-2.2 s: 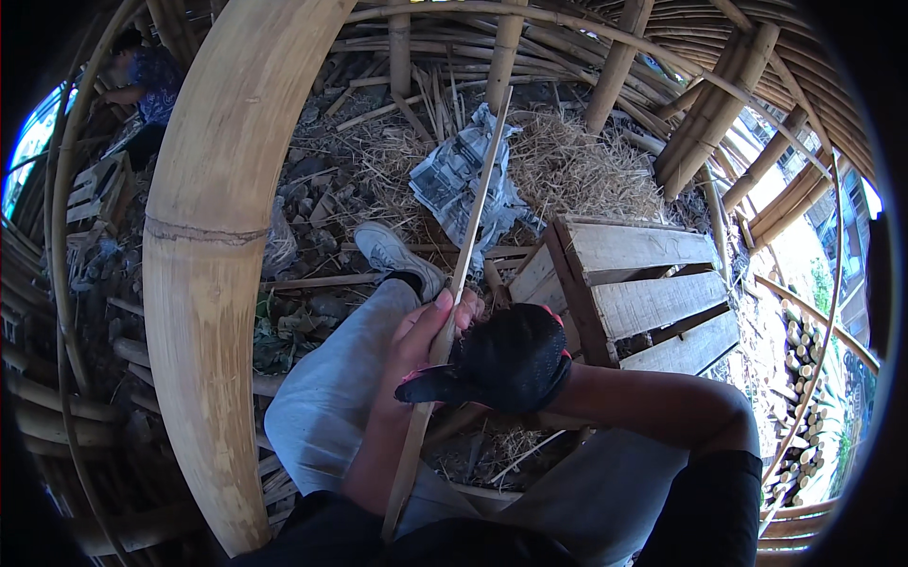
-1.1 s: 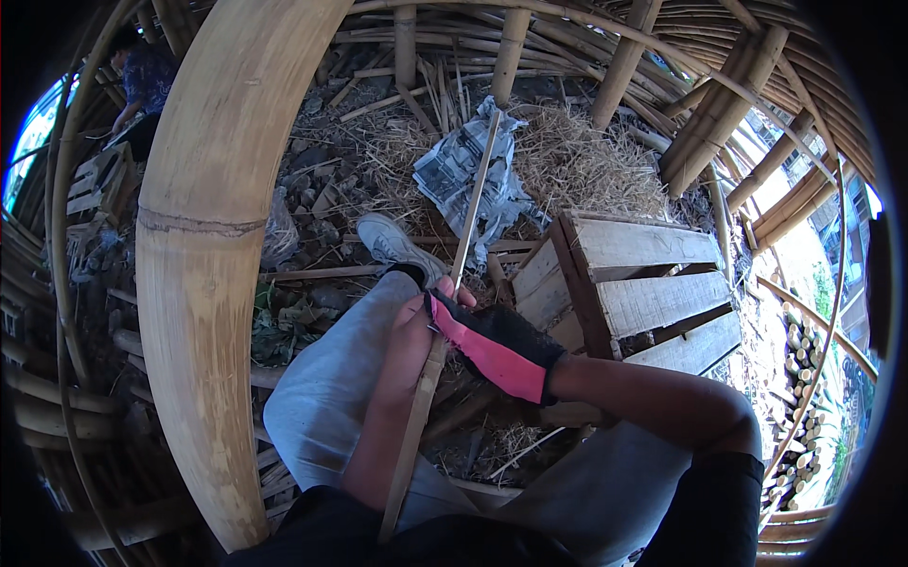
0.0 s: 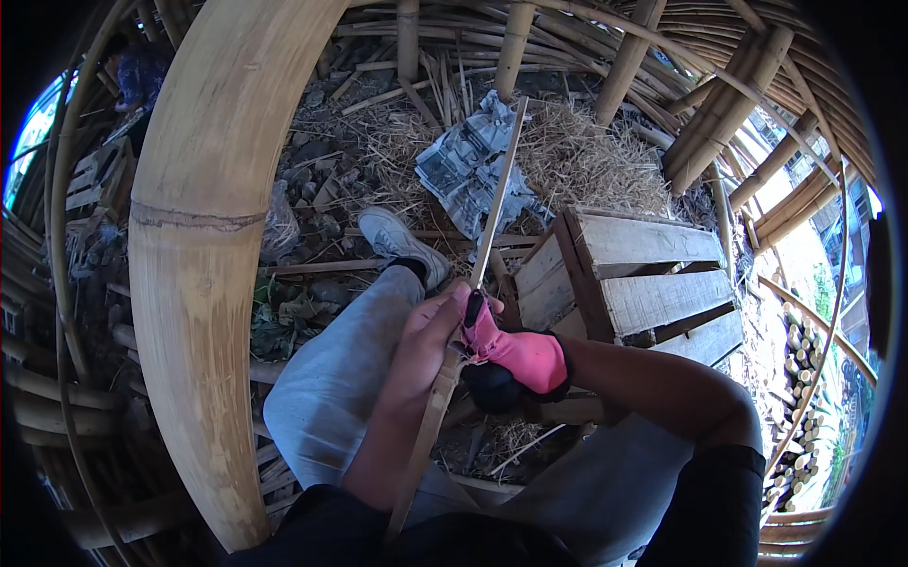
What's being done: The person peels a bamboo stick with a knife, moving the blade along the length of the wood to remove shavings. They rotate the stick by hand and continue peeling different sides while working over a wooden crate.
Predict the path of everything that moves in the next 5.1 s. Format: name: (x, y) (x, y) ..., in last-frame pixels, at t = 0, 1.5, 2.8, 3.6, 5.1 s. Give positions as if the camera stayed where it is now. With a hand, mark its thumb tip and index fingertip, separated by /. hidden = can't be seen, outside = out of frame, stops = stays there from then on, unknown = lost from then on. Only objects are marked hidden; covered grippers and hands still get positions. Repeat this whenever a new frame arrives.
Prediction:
thin bamboo stick: (477, 276) (502, 253) (589, 257) (519, 253) (493, 276)
small knife: (465, 353) (494, 277) hidden (499, 317) (472, 320)
left hand: (453, 279)/(490, 300) (461, 315)/(496, 334) (524, 363)/(532, 371) (479, 335)/(493, 363) (464, 343)/(481, 353)
right hand: (470, 315)/(472, 375) (512, 311)/(495, 281) (637, 155)/(616, 173) (518, 328)/(520, 313) (500, 328)/(504, 317)

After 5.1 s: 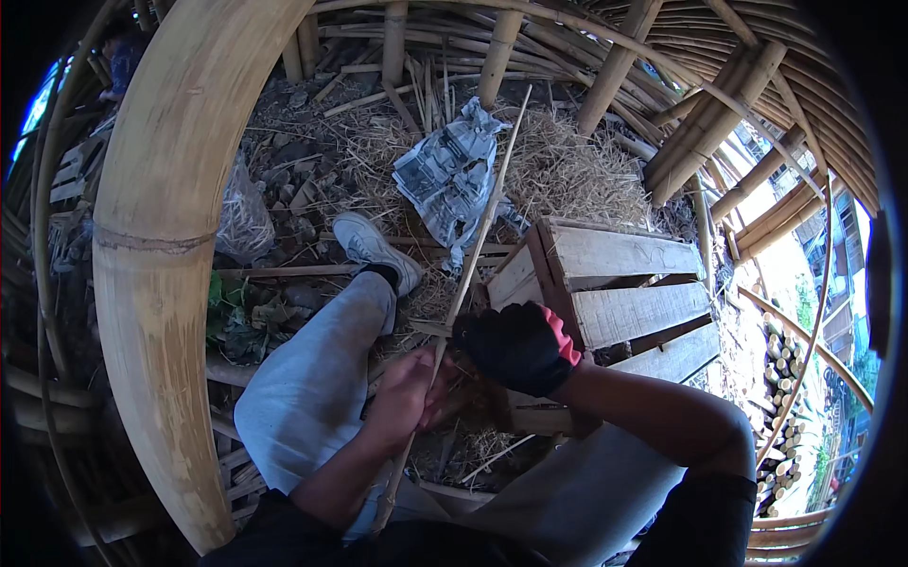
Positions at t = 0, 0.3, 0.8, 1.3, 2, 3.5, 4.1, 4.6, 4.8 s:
thin bamboo stick: (463, 286) (456, 289) (482, 295) (503, 290) (476, 278) (541, 293) (479, 262) (460, 267) (465, 272)
small knife: (440, 330) (445, 318) (498, 237) (529, 231) (543, 216) hidden (486, 327) hidden hidden
left hand: (432, 353)/(449, 364) (435, 355)/(447, 369) (450, 359)/(464, 376) (458, 364)/(471, 381) (439, 354)/(453, 368) (478, 377)/(478, 401) (453, 372)/(455, 364) (429, 360)/(444, 365) (443, 360)/(452, 370)
right hand: (468, 340)/(472, 329) (482, 310)/(487, 307) (529, 245)/(528, 244) (539, 247)/(544, 251) (558, 254)/(548, 244) (576, 232)/(590, 268) (514, 334)/(498, 324) (496, 358)/(446, 344) (494, 371)/(449, 358)

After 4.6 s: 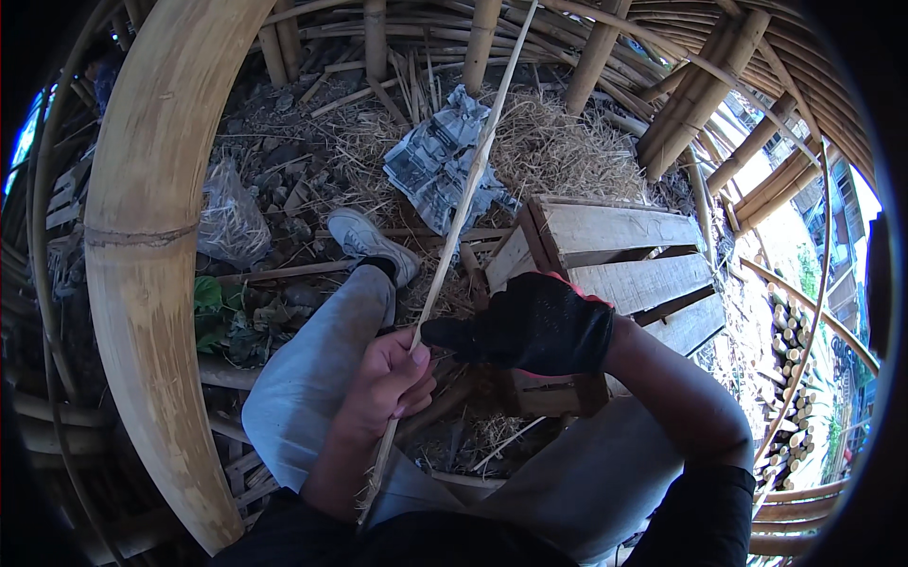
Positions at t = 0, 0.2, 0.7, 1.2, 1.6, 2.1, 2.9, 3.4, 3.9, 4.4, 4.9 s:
thin bamboo stick: (448, 248) (455, 253) (453, 259) (433, 254) (427, 255) (455, 265) (469, 265) (483, 277) (467, 275) (455, 274) (474, 276)
left hand: (424, 344)/(440, 349) (439, 342)/(449, 353) (432, 335)/(435, 356) (417, 334)/(416, 353) (411, 334)/(410, 356) (457, 381)/(441, 357) (459, 375)/(453, 359) (456, 377)/(452, 365) (451, 361)/(445, 362) (451, 364)/(440, 360) (463, 385)/(451, 365)
right hand: (493, 337)/(440, 326) (491, 351)/(443, 340) (502, 353)/(453, 341) (510, 360)/(467, 346) (489, 371)/(441, 349) (496, 377)/(456, 366) (488, 386)/(482, 377) (486, 394)/(482, 387) (489, 389)/(473, 380) (480, 419)/(480, 415) (475, 398)/(494, 404)

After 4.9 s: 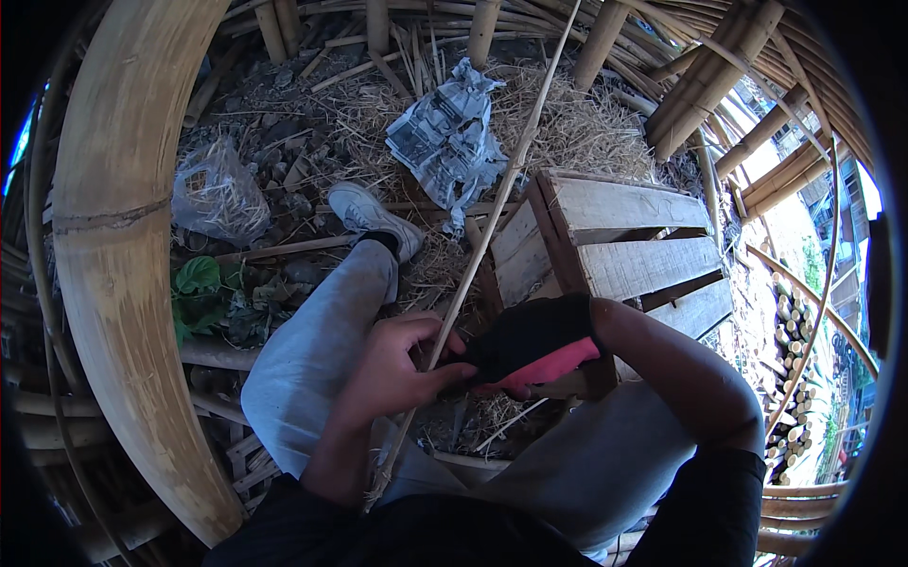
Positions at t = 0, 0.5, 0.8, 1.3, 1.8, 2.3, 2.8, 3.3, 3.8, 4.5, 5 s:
thin bamboo stick: (480, 252) (482, 253) (461, 249) (482, 249) (472, 249) (473, 254) (472, 255) (460, 242) (470, 240) (515, 250) (524, 249)
small knife: (460, 411) (458, 412) (457, 413) (462, 412) (463, 411) (462, 414) (461, 415) (522, 180) (522, 181) (517, 166) (544, 197)
left hand: (467, 368)/(454, 347) (462, 373)/(447, 363) (453, 357)/(440, 352) (464, 365)/(450, 358) (461, 351)/(454, 334) (456, 357)/(451, 343) (460, 350)/(457, 340) (428, 305)/(456, 317) (437, 310)/(456, 326) (481, 337)/(485, 355) (482, 334)/(482, 359)
right hand: (480, 383)/(499, 389) (485, 362)/(489, 362) (471, 364)/(482, 376) (473, 392)/(477, 393) (476, 359)/(480, 350) (468, 362)/(491, 354) (490, 364)/(489, 352) (561, 192)/(544, 181) (556, 196)/(546, 186) (521, 181)/(541, 178) (569, 174)/(580, 220)

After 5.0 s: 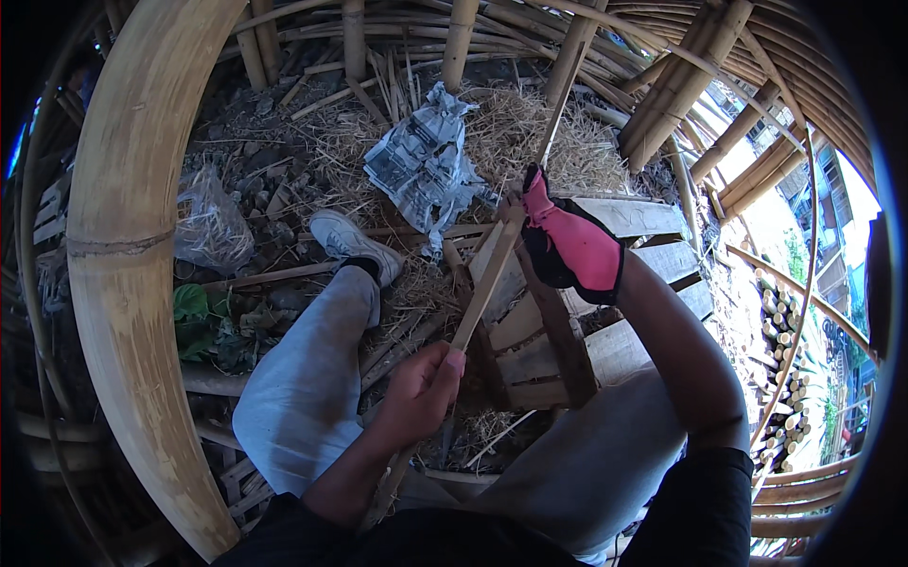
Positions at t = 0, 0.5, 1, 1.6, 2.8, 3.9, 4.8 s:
thin bamboo stick: (494, 266) (410, 238) (417, 252) (434, 259) (433, 272) (452, 269) (424, 268)
small knife: (511, 215) (503, 236) (497, 255) hidden hidden (464, 195) (405, 314)
left hand: (458, 349)/(461, 372) (380, 306)/(394, 339) (391, 307)/(406, 337) (423, 325)/(426, 348) (438, 335)/(446, 326) (421, 319)/(445, 338) (399, 321)/(424, 331)
right hand: (533, 192)/(546, 235) (568, 228)/(560, 273) (500, 275)/(531, 275) (512, 359)/(540, 321) (530, 287)/(540, 265) (497, 212)/(483, 193) (446, 324)/(416, 313)

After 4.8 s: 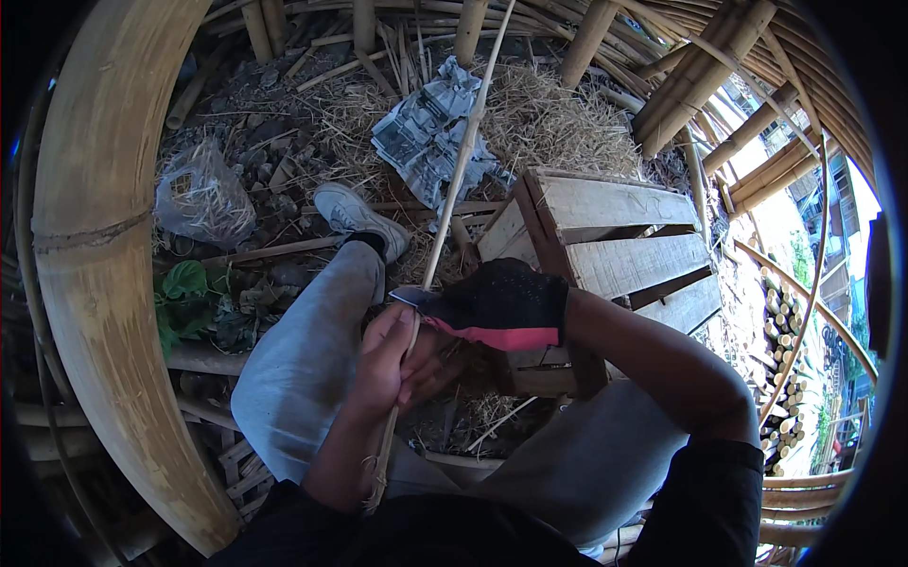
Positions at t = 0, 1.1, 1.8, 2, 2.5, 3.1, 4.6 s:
thin bamboo stick: (437, 249) (569, 293) (564, 289) (565, 286) stops
small knife: (414, 298) (595, 220) (587, 221) (599, 209) (598, 207) (605, 206) (569, 259)
left hand: (409, 306)/(435, 317) (509, 368)/(522, 392) (505, 356)/(508, 385) (503, 351)/(507, 380) (492, 345)/(503, 378) stops
right hand: (457, 310)/(425, 297) (610, 234)/(608, 231) (611, 230)/(604, 227) (613, 223)/(607, 221) (613, 224)/(606, 220) (609, 222)/(606, 228) (589, 255)/(594, 267)

